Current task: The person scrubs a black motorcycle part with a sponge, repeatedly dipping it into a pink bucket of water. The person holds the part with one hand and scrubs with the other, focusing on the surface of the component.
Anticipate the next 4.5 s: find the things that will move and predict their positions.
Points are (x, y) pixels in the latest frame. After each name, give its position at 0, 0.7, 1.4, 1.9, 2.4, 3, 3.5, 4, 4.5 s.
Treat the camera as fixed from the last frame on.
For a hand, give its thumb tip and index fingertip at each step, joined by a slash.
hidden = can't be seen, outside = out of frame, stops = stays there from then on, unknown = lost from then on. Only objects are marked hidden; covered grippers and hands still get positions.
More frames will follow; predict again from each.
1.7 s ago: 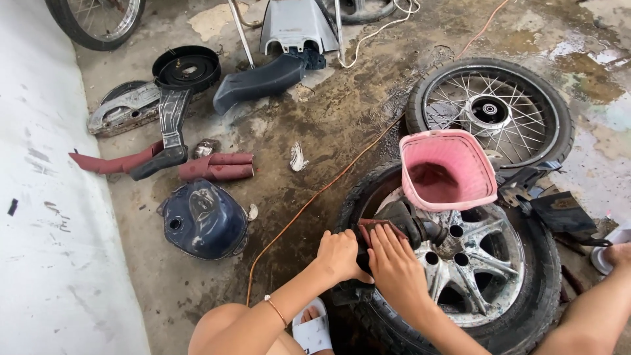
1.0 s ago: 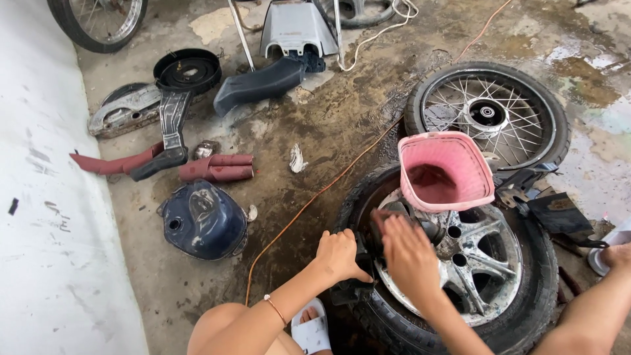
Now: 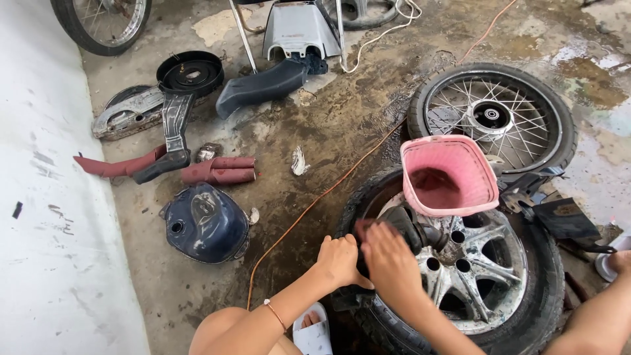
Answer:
dark red scrubbing pad: (373, 231) (377, 220) (373, 219) (380, 224) (384, 220) (381, 229) (386, 221) (389, 206) (392, 202)
right hand: (362, 244)/(368, 231) (361, 231)/(370, 224) (375, 226)/(374, 225) (371, 241)/(374, 225) (378, 236)/(380, 223) (375, 247)/(377, 233) (379, 237)/(383, 226) (387, 217)/(391, 209) (381, 208)/(394, 214)

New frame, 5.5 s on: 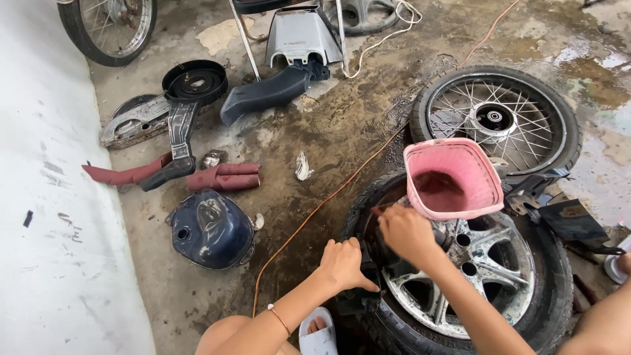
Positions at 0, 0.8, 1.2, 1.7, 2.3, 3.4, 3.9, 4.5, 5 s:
dark red scrubbing pad: (385, 213) (389, 213) (393, 207) (401, 205) (397, 207) (408, 207) (414, 212) (414, 216) (407, 209)
right hand: (382, 217)/(389, 223) (384, 216)/(391, 225) (391, 212)/(391, 211) (395, 210)/(394, 206) (391, 219)/(396, 206) (401, 218)/(401, 217) (410, 222)/(411, 213) (408, 228)/(411, 218) (401, 221)/(404, 208)

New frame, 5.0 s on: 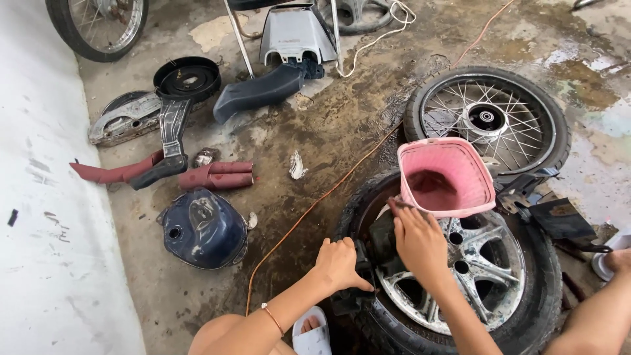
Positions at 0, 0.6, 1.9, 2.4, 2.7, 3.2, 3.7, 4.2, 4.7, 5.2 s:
dark red scrubbing pad: (401, 208) (397, 203) (382, 212) (383, 212) (369, 224) (373, 241) (474, 244) (494, 249) (440, 233) (459, 221)
left hand: (376, 291)/(345, 252) (375, 293)/(345, 254) (377, 293)/(343, 262) (379, 293)/(344, 260) (379, 294)/(347, 262) (373, 298)/(346, 257) (374, 272)/(338, 252) (367, 297)/(353, 235) (368, 280)/(369, 266) (373, 317)/(375, 265)
right hand: (395, 220)/(398, 207) (393, 210)/(391, 201) (374, 210)/(388, 221) (376, 210)/(389, 221) (369, 223)/(378, 233) (373, 256)/(370, 244) (491, 241)/(473, 238) (512, 251)/(498, 246) (439, 247)/(442, 234) (457, 234)/(460, 225)

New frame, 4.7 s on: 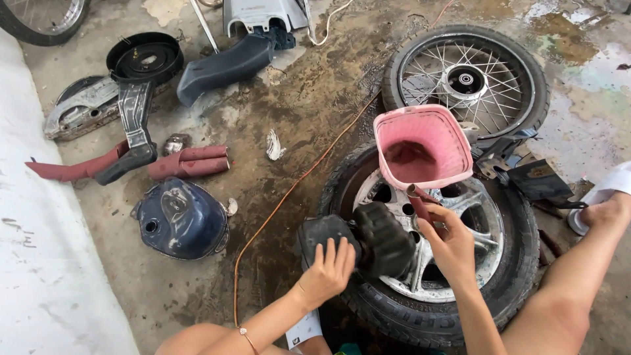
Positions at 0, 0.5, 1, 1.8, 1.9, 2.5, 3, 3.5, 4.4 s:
dark red scrubbing pad: (421, 208) (440, 194) (404, 159) (394, 247) (396, 251) (374, 212) (377, 222) (380, 235) (371, 209)
left hand: (351, 261)/(351, 247) (358, 296)/(358, 244) (333, 232)/(302, 213) (330, 227)/(305, 228) (326, 229)/(306, 229) (321, 226)/(304, 227) (353, 230)/(328, 207) (343, 279)/(351, 234) (335, 276)/(352, 231)
right hand: (420, 222)/(423, 208) (438, 207)/(441, 197) (404, 172)/(403, 161) (394, 263)/(389, 255) (392, 269)/(388, 261) (359, 232)/(357, 220) (350, 249)/(368, 223) (361, 275)/(368, 232) (351, 231)/(365, 207)

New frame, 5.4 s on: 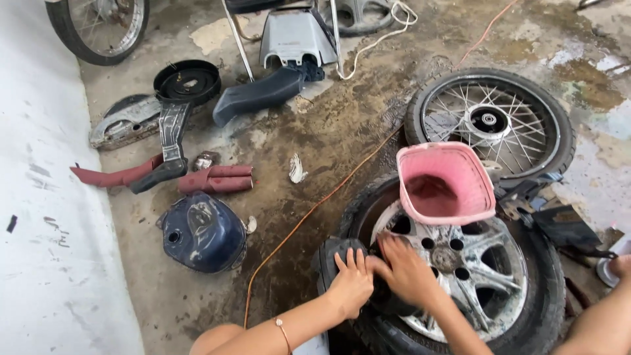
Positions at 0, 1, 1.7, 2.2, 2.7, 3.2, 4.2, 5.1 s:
black plastic motorcycle part: (369, 274) (370, 275) (372, 273) (364, 264) (360, 257) (360, 252) (369, 237) (370, 237)
dark red scrubbing pad: (389, 242) (393, 236) (390, 230) (390, 238) (383, 231) (384, 226) (389, 218) (384, 206)
left hand: (356, 306)/(371, 262) (355, 304)/(370, 257) (356, 305)/(369, 257) (348, 292)/(364, 246) (338, 283)/(356, 244) (340, 273)/(356, 237) (348, 265)/(367, 227) (348, 266)/(367, 227)
right hand: (371, 263)/(381, 236) (375, 254)/(388, 228) (369, 243)/(385, 233) (367, 254)/(385, 233) (358, 246)/(376, 231) (357, 245)/(377, 224) (359, 236)/(379, 216) (359, 214)/(378, 203)

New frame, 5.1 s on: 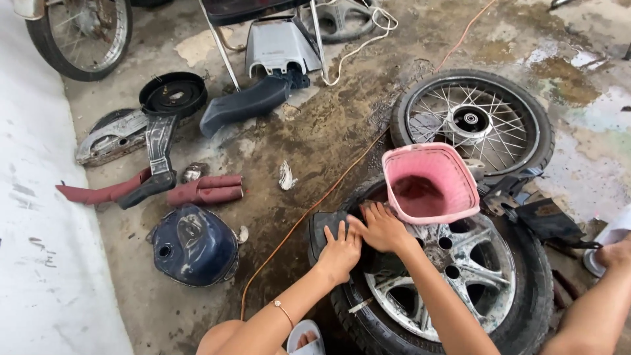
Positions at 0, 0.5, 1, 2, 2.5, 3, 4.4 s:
dark red scrubbing pad: (373, 210) (387, 228) (386, 232) (371, 207) (379, 224) (381, 227) (375, 244)
right hand: (349, 220)/(367, 208) (358, 247)/(378, 227) (363, 255)/(376, 227) (359, 213)/(364, 205) (372, 238)/(371, 222) (372, 242)/(371, 226) (375, 266)/(373, 248)

